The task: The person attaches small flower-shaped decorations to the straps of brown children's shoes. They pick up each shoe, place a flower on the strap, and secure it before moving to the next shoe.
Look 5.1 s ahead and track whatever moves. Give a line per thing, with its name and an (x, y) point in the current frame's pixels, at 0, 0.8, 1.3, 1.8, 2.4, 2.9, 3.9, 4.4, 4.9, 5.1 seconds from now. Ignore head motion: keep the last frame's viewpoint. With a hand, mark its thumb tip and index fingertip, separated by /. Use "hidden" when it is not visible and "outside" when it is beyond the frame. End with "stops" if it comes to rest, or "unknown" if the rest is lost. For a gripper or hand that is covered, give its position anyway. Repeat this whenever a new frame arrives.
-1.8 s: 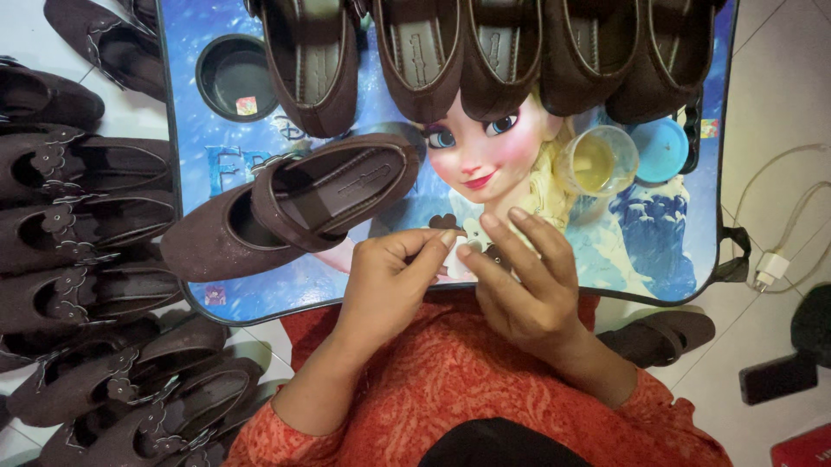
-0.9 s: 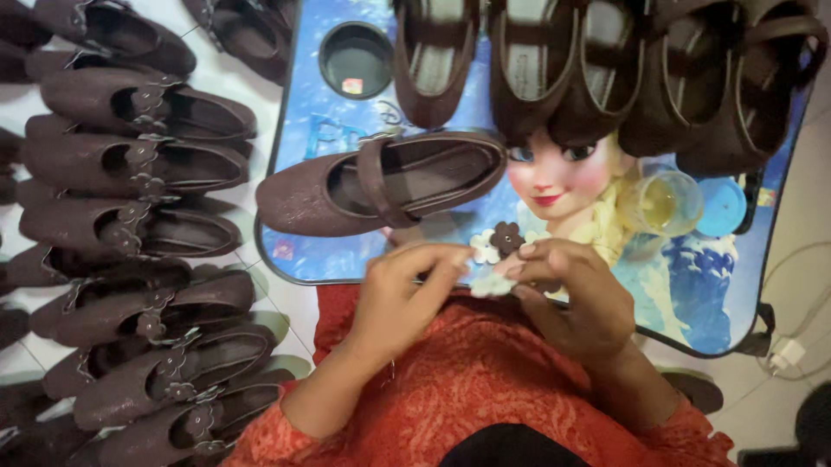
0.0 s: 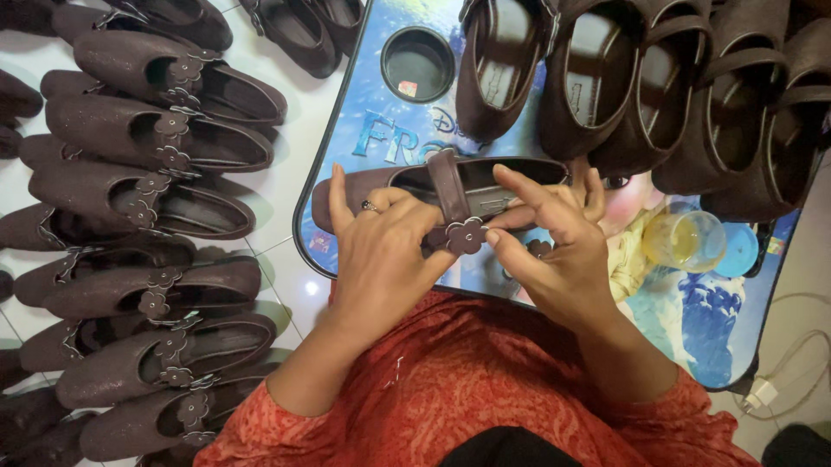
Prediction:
brown strap shoe: (444, 195) (440, 197) (439, 209) (441, 221) (439, 220) (441, 220) (436, 221) (434, 221) (396, 193) (404, 193)
brown flower decoration: (465, 235) (460, 229) (456, 244) (451, 266) (451, 259) (452, 258) (453, 263) (446, 261) (403, 234) (411, 236)
left hand: (461, 247)/(439, 232) (470, 243)/(440, 235) (460, 255)/(437, 248) (451, 280)/(431, 250) (448, 270)/(433, 255) (447, 266)/(434, 256) (449, 269)/(431, 260) (444, 262)/(421, 255) (395, 238)/(374, 231) (399, 242)/(380, 222)
right hand: (490, 236)/(498, 172) (485, 233)/(493, 173) (477, 250)/(485, 188) (482, 274)/(501, 210) (459, 265)/(476, 195) (461, 265)/(484, 195) (458, 268)/(483, 198) (531, 282)/(588, 238) (703, 294)/(783, 273) (646, 276)/(696, 250)

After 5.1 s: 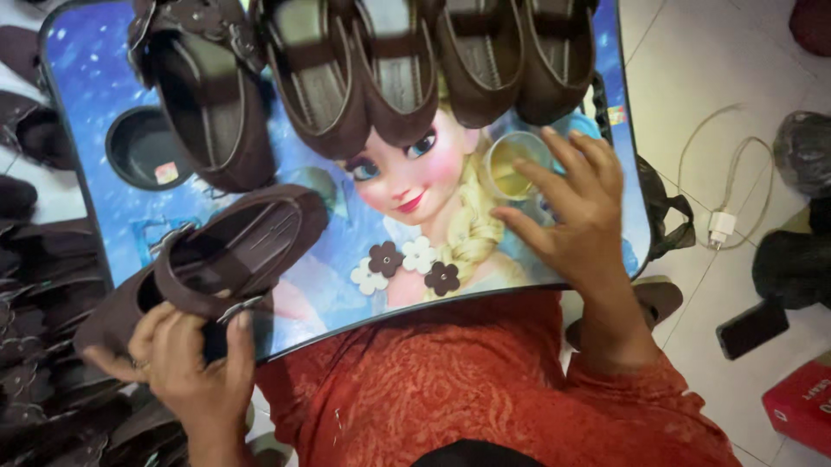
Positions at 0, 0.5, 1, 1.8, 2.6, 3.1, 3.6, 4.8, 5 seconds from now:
brown flower decoration: (384, 258) (384, 258) (384, 258) (373, 250) (390, 265) (391, 272) (388, 295) (219, 279) (220, 275)
left hand: (245, 314)/(209, 308) (301, 342)/(260, 346) (374, 265)/(367, 251) (357, 264)/(365, 250) (361, 268)/(384, 264) (364, 268)/(388, 278) (364, 280)/(384, 306) (160, 289)/(143, 235) (175, 286)/(144, 232)
right hand: (497, 212)/(524, 165) (478, 209)/(508, 168) (497, 231)/(534, 197) (447, 297)/(427, 278) (411, 279)/(382, 273) (410, 291)/(380, 283) (416, 283)/(402, 266) (209, 278)/(89, 210) (205, 272)/(78, 215)

